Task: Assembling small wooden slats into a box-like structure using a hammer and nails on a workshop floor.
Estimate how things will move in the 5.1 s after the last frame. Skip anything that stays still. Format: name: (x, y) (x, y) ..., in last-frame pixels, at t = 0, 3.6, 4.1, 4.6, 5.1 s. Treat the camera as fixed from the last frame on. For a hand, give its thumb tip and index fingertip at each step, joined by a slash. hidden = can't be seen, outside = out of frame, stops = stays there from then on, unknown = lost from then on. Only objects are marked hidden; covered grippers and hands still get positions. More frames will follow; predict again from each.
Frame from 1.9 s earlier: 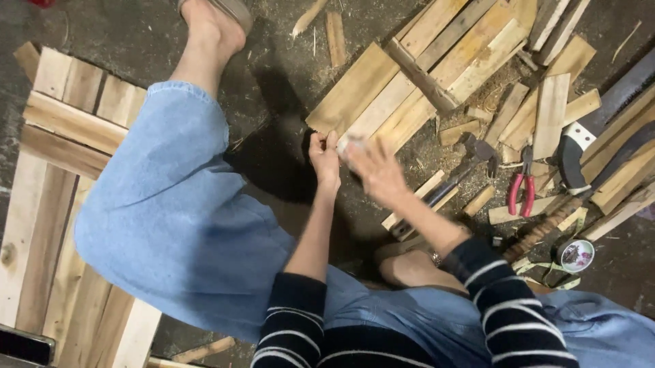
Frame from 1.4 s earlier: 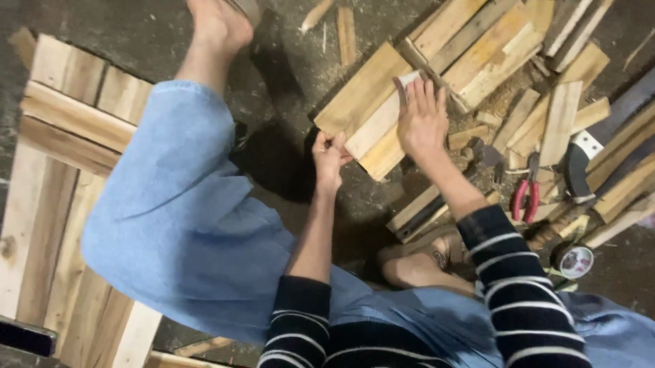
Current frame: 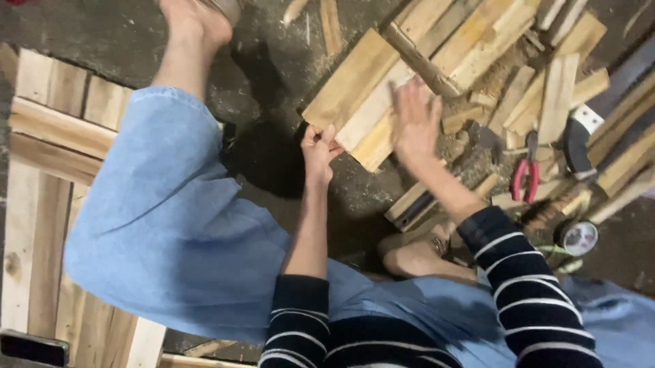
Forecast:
reddish sandpaper piece: (405, 86) (358, 168) (352, 170) (376, 144) (403, 121)
left hand: (330, 128)/(325, 135) (349, 118)/(346, 94) (347, 117)/(345, 93) (366, 128)/(360, 103) (375, 131)/(371, 106)
right hand: (388, 118)/(394, 92) (356, 180)/(346, 163) (355, 182)/(340, 167) (383, 153)/(379, 127) (406, 135)/(404, 111)

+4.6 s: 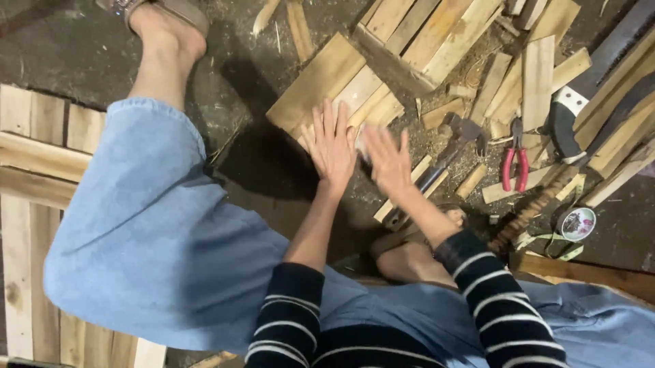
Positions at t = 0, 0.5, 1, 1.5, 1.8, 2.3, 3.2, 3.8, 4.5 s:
wooden box with three-slat face: (335, 96) (338, 93) (338, 95) (346, 96) (336, 98) (344, 105) (351, 116) (349, 125) (347, 121)
reddish sandpaper piece: (365, 141) (390, 115) (396, 110) (418, 93) (416, 110) (432, 136) (423, 150) (417, 159) (417, 159)
left hand: (353, 126)/(345, 102) (363, 129)/(357, 104) (363, 128)/(358, 104) (328, 132)/(293, 131) (310, 129)/(284, 124) (303, 120)/(300, 123) (309, 106)/(298, 108) (303, 100)/(303, 96) (308, 87)/(289, 72)
right hand: (373, 149)/(367, 124) (394, 130)/(389, 106) (395, 116)/(391, 94) (423, 118)/(420, 91) (416, 125)/(414, 109) (380, 141)/(402, 124) (383, 131)/(411, 106) (387, 122)/(402, 111) (390, 139)/(394, 143)

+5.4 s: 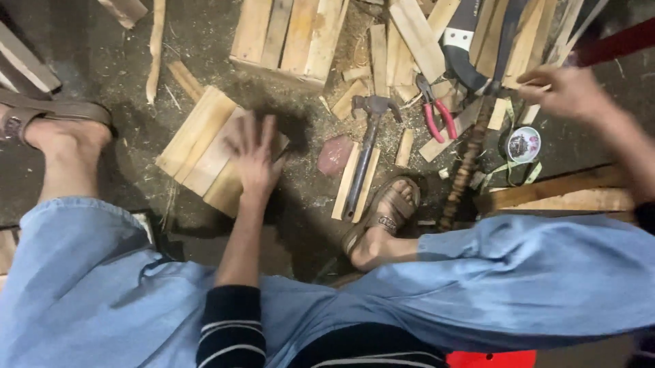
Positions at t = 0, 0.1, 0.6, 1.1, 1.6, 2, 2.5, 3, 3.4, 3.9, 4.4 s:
wooden box with three-slat face: (220, 151) (218, 146) (211, 141) (204, 130) (203, 135) (204, 135) (206, 134) (206, 133) (202, 136) (199, 129) (185, 122)
hand saw with black handle: (465, 15) (465, 15) (492, 4) (393, 57) (285, 115) (258, 127) (262, 134) (263, 132) (257, 126) (252, 118) (239, 110)
left hand: (290, 155)/(274, 119) (277, 159)/(249, 122) (245, 149)/(243, 121) (237, 137)/(230, 107) (249, 120)/(215, 105) (254, 118)/(217, 105) (255, 111)/(221, 102) (256, 112)/(219, 101) (255, 114)/(216, 103) (254, 114)/(219, 103) (232, 98)/(200, 87)
right hand: (521, 92)/(523, 83) (499, 94)/(502, 76) (497, 88)/(508, 69) (563, 76)/(561, 83) (333, 182)/(346, 179) (310, 191)/(321, 187) (310, 191)/(320, 185) (313, 189)/(323, 179) (309, 184)/(318, 180) (305, 179)/(310, 170) (290, 166)/(298, 163)

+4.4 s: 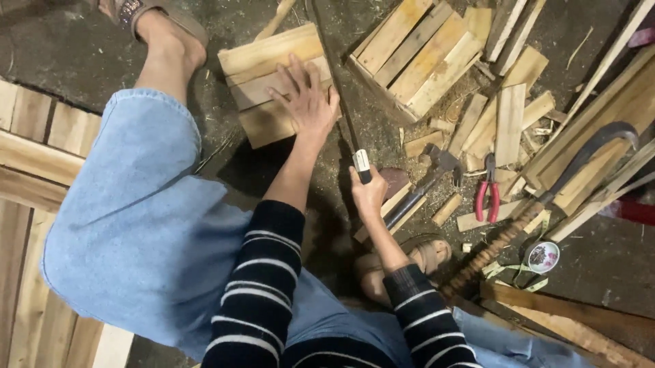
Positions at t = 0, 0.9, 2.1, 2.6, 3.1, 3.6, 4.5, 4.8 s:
hand saw with black handle: (341, 100) (352, 103) (341, 114) (343, 136) (343, 121) (376, 128) (511, 117) (511, 117)
left hand: (334, 85)/(310, 60) (335, 86)/(312, 62) (335, 85)/(314, 61) (335, 87)/(312, 61) (335, 89)/(313, 63) (332, 80)/(310, 62) (247, 57)/(211, 44) (310, 35)/(291, 26)
right hand: (354, 171)/(360, 171) (358, 179)/(363, 181) (353, 164)/(360, 163) (352, 180)/(358, 176) (351, 169)/(356, 167) (369, 174)/(377, 173) (463, 58)/(510, 39) (441, 57)/(475, 28)

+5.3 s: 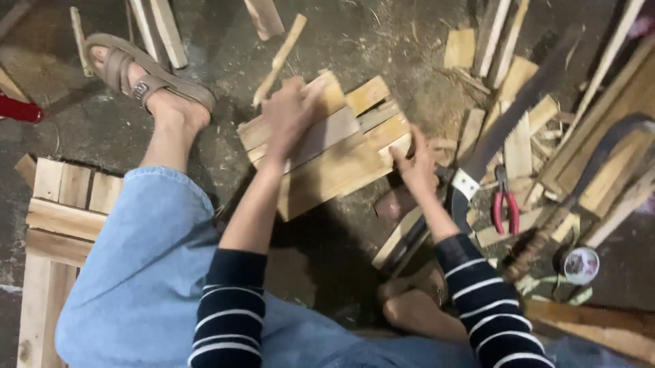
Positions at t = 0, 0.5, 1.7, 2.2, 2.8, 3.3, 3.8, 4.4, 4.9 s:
wooden box with three-slat face: (307, 145) (327, 151) (339, 142) (354, 131) (341, 136) (336, 135) (330, 130) (326, 141) (333, 125)
slatted wooden crate with gaps: (374, 131) (373, 145) stops
hand saw with black handle: (498, 133) (489, 140) (487, 146) (487, 146) (495, 149) (417, 155) (399, 210) (400, 214) (445, 179)
left hand: (321, 89)/(306, 96) (354, 113)/(343, 91) (296, 130)/(287, 130) (321, 118)/(294, 102) (399, 152)/(392, 123) (387, 151)/(379, 120) (390, 147)/(381, 112) (361, 170)/(382, 150) (387, 163)/(381, 128)
right hand: (393, 150)/(412, 129) (430, 193)/(471, 189) (403, 163)/(401, 152) (423, 159)/(423, 150) (448, 189)/(464, 185) (394, 228)/(405, 226) (395, 238)/(406, 224) (392, 246)/(402, 233) (402, 241)/(413, 234)

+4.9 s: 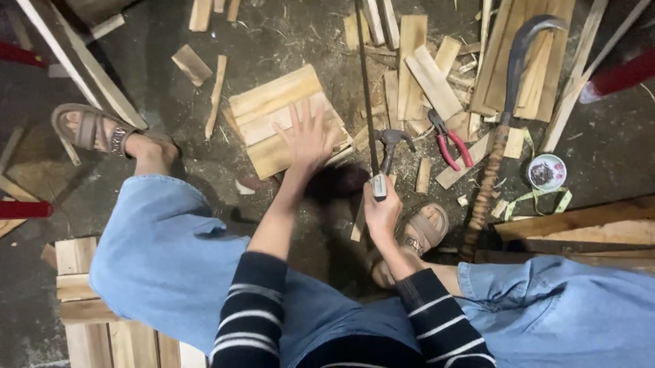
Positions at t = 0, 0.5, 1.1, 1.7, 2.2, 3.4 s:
hand saw with black handle: (369, 118) (340, 157) (343, 164) (340, 160) (341, 144) (414, 66)
left hand: (338, 133)/(323, 107) (327, 117)/(311, 94) (327, 116)/(311, 92) (326, 115)/(311, 91) (328, 114)/(313, 90) (481, 263)/(473, 244)
right hand: (367, 187)/(375, 178) (350, 198)/(355, 181) (348, 198)/(353, 183) (346, 195)/(354, 181) (346, 186)/(353, 175) (418, 111)/(435, 97)

